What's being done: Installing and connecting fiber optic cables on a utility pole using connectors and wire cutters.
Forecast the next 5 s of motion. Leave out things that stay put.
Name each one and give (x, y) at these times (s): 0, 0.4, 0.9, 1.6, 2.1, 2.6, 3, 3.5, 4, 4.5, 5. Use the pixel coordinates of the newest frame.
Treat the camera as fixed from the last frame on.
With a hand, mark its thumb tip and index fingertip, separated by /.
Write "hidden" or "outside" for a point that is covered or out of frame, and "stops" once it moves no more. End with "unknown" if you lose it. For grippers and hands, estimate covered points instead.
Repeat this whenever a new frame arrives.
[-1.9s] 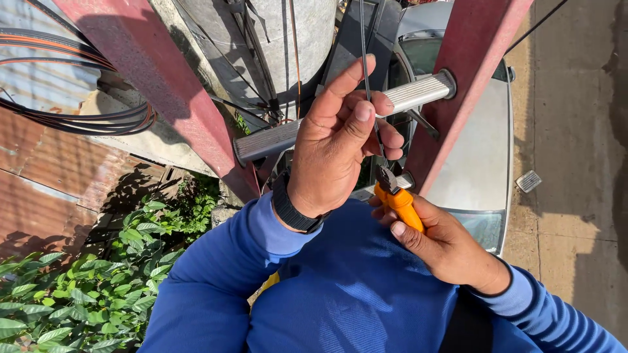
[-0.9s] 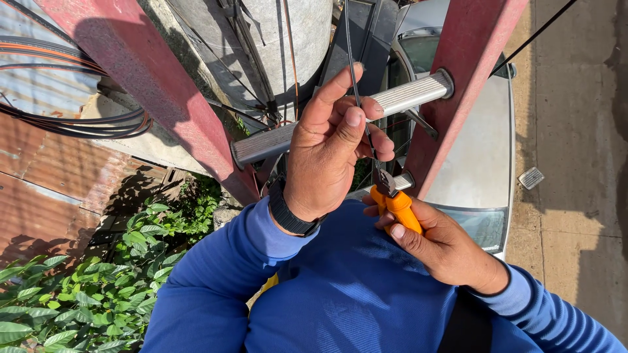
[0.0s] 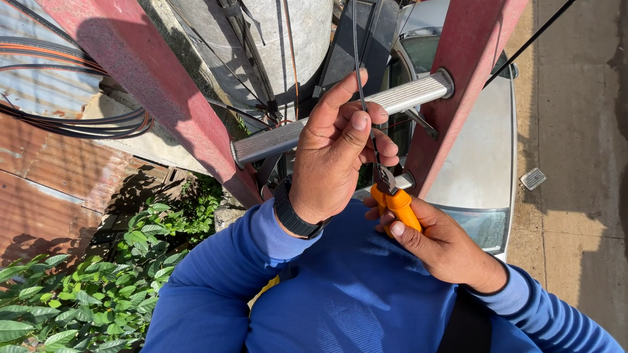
orange-handled wire cutters: (394, 198) (400, 202) (404, 212) (401, 211) (434, 197) (434, 188) (433, 184) (414, 195) (396, 196) (420, 188) (443, 207)
thin black fiber optic cable: (362, 98) (377, 111) (376, 115) (373, 117) (341, 101) (349, 112) (347, 109) (358, 106) (421, 115) (411, 111) (412, 111)
left hand: (362, 120)/(360, 80) (379, 158)/(386, 118) (383, 170)/(387, 130) (377, 173)/(375, 123) (377, 182)/(383, 175) (383, 188)/(376, 176) (378, 183)/(370, 177) (377, 173)/(374, 177) (367, 167)/(371, 160) (318, 138)/(321, 128) (343, 143)/(342, 134)
right hand: (393, 228)/(374, 199) (404, 227)/(380, 204) (421, 234)/(384, 216) (405, 238)/(381, 214) (418, 227)/(424, 207) (426, 211)/(445, 186) (429, 214)/(444, 185) (404, 229)/(420, 209) (389, 228)/(382, 213) (411, 217)/(398, 200) (434, 236)/(421, 216)

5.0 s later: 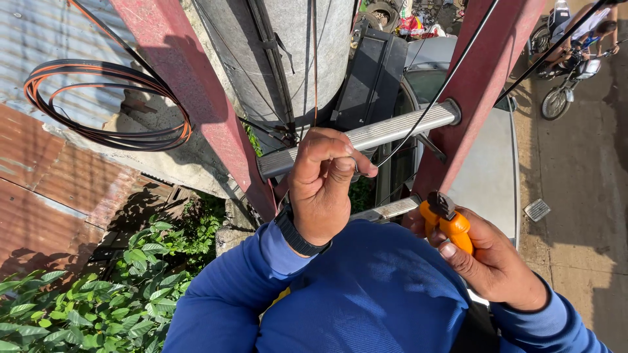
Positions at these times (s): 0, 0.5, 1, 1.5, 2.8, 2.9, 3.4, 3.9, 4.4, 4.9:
orange-handled wire cutters: (446, 221) (456, 162) (429, 161) (457, 146) (471, 144) (463, 148) (455, 159) (456, 157) (447, 160) (442, 172)
thin black fiber optic cable: (412, 129) (398, 127) (401, 140) (424, 146) (419, 152) (412, 151) (420, 144) (425, 145) (420, 147) (420, 143)
left hand: (351, 158)/(350, 150) (394, 169)/(392, 159) (385, 172)/(387, 162) (395, 196)/(393, 147) (404, 204)/(406, 164) (405, 209)/(412, 181) (404, 216)/(403, 206) (384, 198)/(398, 190) (398, 222)/(400, 211) (396, 215)/(393, 202)
right hand: (439, 249)/(426, 230) (412, 210)/(417, 180) (379, 219)/(391, 190) (415, 193)/(420, 182) (442, 188)/(440, 179) (436, 189)/(434, 181) (423, 201)/(424, 188) (421, 210)/(425, 200) (417, 211)/(420, 200) (405, 223)/(412, 206)

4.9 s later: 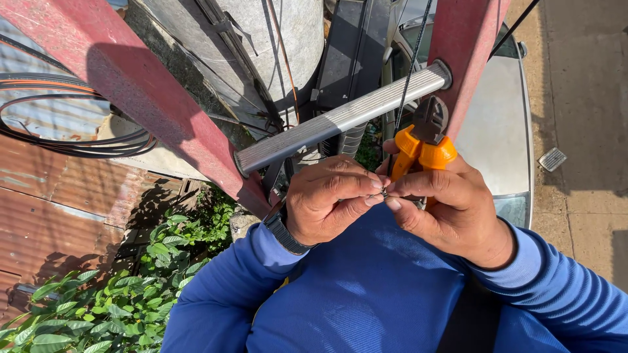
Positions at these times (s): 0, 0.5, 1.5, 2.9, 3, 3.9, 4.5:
orange-handled wire cutters: (424, 148) (422, 143) (408, 149) (417, 142) (416, 142) (453, 147) (435, 162)
thin black fiber optic cable: (398, 118) (405, 114) (406, 91) (393, 113) (392, 112) (391, 134) (412, 142)
left hand: (380, 198)/(374, 185) (374, 194)/(375, 180) (381, 196)/(379, 185) (380, 193)/(373, 181) (376, 190)/(371, 180) (350, 201)/(344, 190) (329, 187)/(329, 176)
right hand: (389, 206)/(395, 187) (388, 197)/(388, 176) (387, 211)/(388, 188) (390, 199)/(394, 186) (389, 200)/(396, 186) (400, 202)/(414, 183) (398, 220)/(408, 201)

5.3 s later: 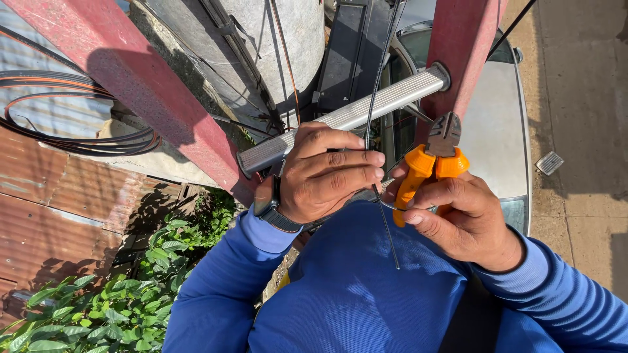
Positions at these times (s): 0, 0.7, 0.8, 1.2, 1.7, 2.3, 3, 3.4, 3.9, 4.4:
orange-handled wire cutters: (435, 162) (410, 145) (411, 144) (424, 140) (431, 131) (437, 128) (446, 129) (442, 139) (416, 200) (427, 201)
thin black fiber optic cable: (368, 137) (400, 129) (396, 127) (379, 118) (401, 106) (397, 111) (393, 112) (378, 108) (371, 111) (358, 112)
left hand: (379, 182)/(380, 176) (385, 180)/(380, 174) (387, 180)/(381, 172) (393, 188)/(379, 171) (396, 171)/(391, 152) (348, 152)/(349, 136) (397, 193)/(394, 131) (393, 158)/(389, 146) (392, 155)/(387, 142) (393, 172)/(395, 162)
right hand: (406, 221)/(411, 206) (400, 190)/(400, 187) (404, 191)/(402, 188) (408, 189)/(397, 174) (394, 179)/(398, 167) (404, 177)/(399, 170) (425, 169)/(412, 158) (430, 176)/(457, 111) (422, 226)/(399, 201) (429, 237)/(408, 209)

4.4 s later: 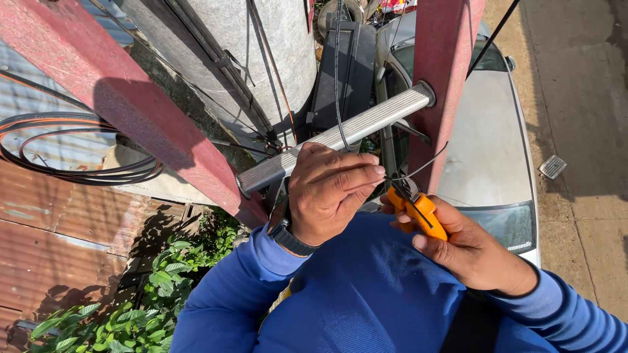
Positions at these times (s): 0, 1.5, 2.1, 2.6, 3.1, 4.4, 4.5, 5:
orange-handled wire cutters: (416, 207) (417, 220) (420, 207) (412, 199) (410, 191) (405, 191) (405, 188) (422, 173)
thin black fiber optic cable: (341, 126) (329, 141) (328, 138) (332, 137) (317, 134) stops
left hand: (378, 181)/(378, 171) (377, 203)/(383, 198) (379, 190)/(381, 182) (370, 181)/(364, 171) (365, 174)/(359, 166) (361, 175)/(353, 167) (358, 175)/(350, 165) (346, 172)/(341, 160)
right hand: (420, 242)/(399, 215) (427, 252)/(413, 230) (404, 228)/(403, 215) (403, 229)/(400, 212) (398, 219)/(412, 201) (392, 218)/(401, 200) (395, 217)/(396, 200) (414, 200)/(405, 182)

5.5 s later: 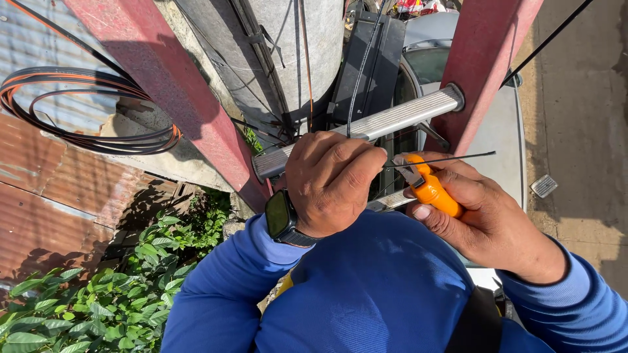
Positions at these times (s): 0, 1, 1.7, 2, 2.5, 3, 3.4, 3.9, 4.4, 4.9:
orange-handled wire cutters: (424, 183) (430, 201) (431, 198) (431, 198) (429, 198) (425, 194) (450, 167) (431, 181) stops
thin black fiber optic cable: (349, 116) (349, 125) (341, 127) (338, 128) (338, 130) (341, 120) (349, 116) (331, 116) stops
left hand: (375, 160)/(381, 149) (381, 189)/(399, 182) (388, 191)/(399, 174) (385, 183)/(395, 169) (379, 179)/(393, 168) (389, 167)/(389, 151) (387, 162)/(383, 151) (389, 164)/(388, 150) stops
right hand: (416, 221)/(411, 205) (427, 234)/(420, 217) (430, 231)/(418, 212) (428, 229)/(419, 212) (411, 220)/(410, 205) (415, 219)/(411, 203) (443, 197)/(457, 159) (430, 214)/(437, 186) (434, 208)/(436, 185) (429, 212)/(437, 188)

